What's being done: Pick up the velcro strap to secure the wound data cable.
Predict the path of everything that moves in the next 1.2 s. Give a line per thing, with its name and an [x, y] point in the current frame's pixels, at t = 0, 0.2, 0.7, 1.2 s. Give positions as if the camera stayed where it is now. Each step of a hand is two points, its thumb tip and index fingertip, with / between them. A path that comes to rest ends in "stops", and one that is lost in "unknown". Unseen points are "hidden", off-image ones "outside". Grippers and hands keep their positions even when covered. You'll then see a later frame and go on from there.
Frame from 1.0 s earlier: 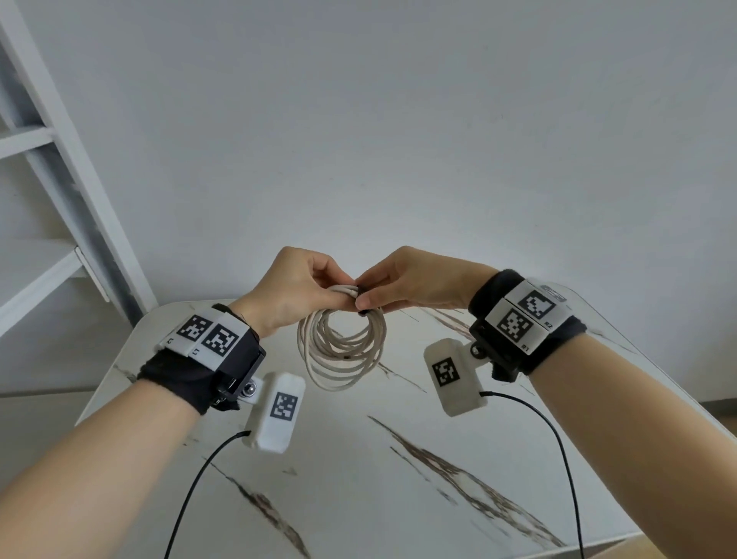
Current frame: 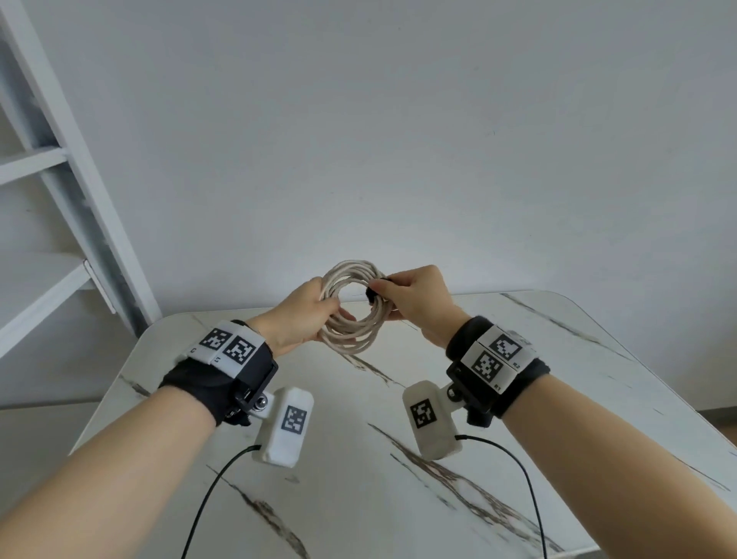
coiled beige data cable with black velcro strap: [352, 307] [349, 306] [344, 354] [353, 356]
left hand: [338, 300]/[345, 300] [339, 286]/[332, 297] [328, 333]/[339, 341] [326, 329]/[325, 319]
right hand: [373, 285]/[374, 299] [369, 289]/[366, 302] [363, 344]/[371, 345] [387, 343]/[381, 337]

